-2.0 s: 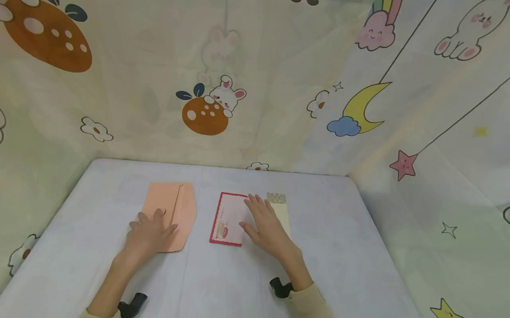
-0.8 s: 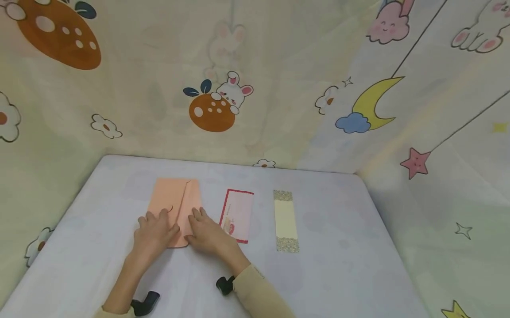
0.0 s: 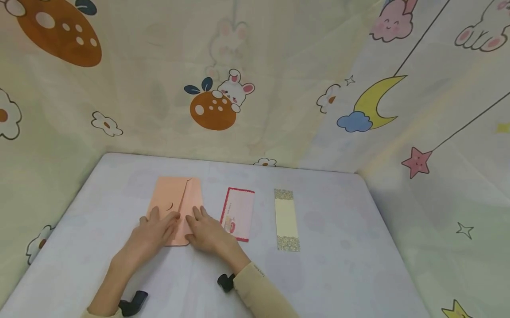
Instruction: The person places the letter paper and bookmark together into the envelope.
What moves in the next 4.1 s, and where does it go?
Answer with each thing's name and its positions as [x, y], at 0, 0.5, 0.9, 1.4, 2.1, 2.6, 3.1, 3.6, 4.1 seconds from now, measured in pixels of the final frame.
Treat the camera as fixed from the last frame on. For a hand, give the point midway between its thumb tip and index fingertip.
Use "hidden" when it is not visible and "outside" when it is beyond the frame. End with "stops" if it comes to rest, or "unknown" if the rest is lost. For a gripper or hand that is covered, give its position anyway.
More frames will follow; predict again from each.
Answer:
right hand: [186, 228] [187, 229] [206, 219] [237, 215] [243, 215] [250, 215] [251, 215] [250, 214] [243, 213]

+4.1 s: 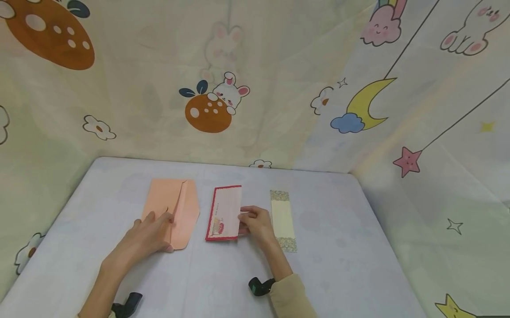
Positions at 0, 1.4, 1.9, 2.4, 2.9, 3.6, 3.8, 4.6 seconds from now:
red-bordered letter paper: [225, 214] [199, 212] [193, 212] [189, 211] [187, 211] [182, 212] [181, 212] [178, 214]
right hand: [240, 215] [214, 213] [208, 213] [203, 212] [198, 213] [190, 211] [189, 212] [182, 215]

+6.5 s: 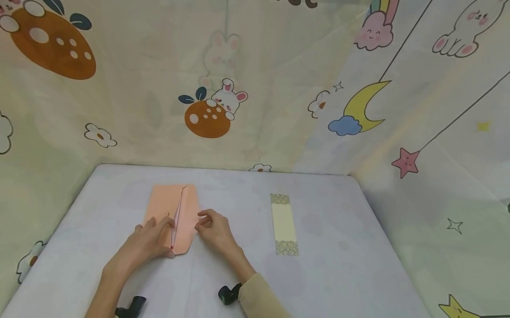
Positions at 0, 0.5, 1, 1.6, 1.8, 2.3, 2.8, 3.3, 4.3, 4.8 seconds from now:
right hand: [197, 223] [215, 223] [235, 221] [264, 223] [273, 222] [282, 226] [284, 228] [284, 227] [293, 223] [292, 222]

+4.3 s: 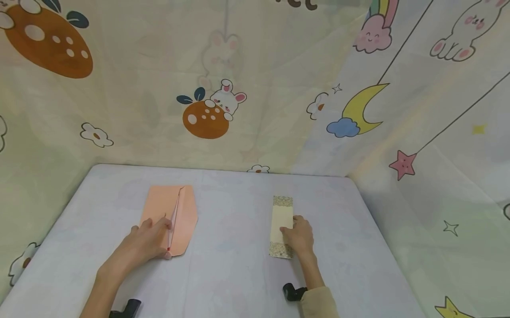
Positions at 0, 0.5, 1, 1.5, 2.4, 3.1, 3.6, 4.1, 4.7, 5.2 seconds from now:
cream bookmark with patterned ends: [281, 226] [277, 226] [270, 224] [258, 223] [240, 224] [227, 223] [219, 222] [211, 221] [203, 220] [195, 220]
right hand: [291, 224] [290, 223] [283, 221] [271, 219] [252, 219] [239, 218] [231, 218] [222, 216] [215, 214] [207, 214]

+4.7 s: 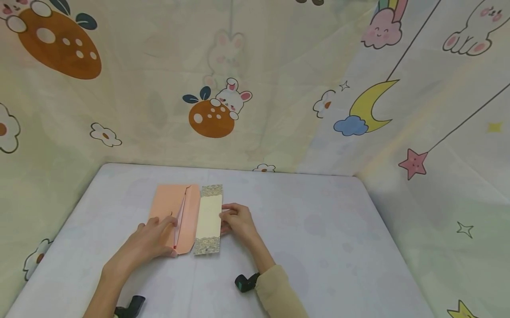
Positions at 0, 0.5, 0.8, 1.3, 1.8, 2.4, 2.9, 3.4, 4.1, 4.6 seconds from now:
cream bookmark with patterned ends: [209, 219] [201, 218] [198, 218] [194, 219] [193, 218] [193, 217] [189, 218] [188, 219] stops
right hand: [221, 213] [212, 212] [209, 212] [206, 213] [205, 212] [205, 211] [199, 213] [197, 216] [193, 218] [190, 220]

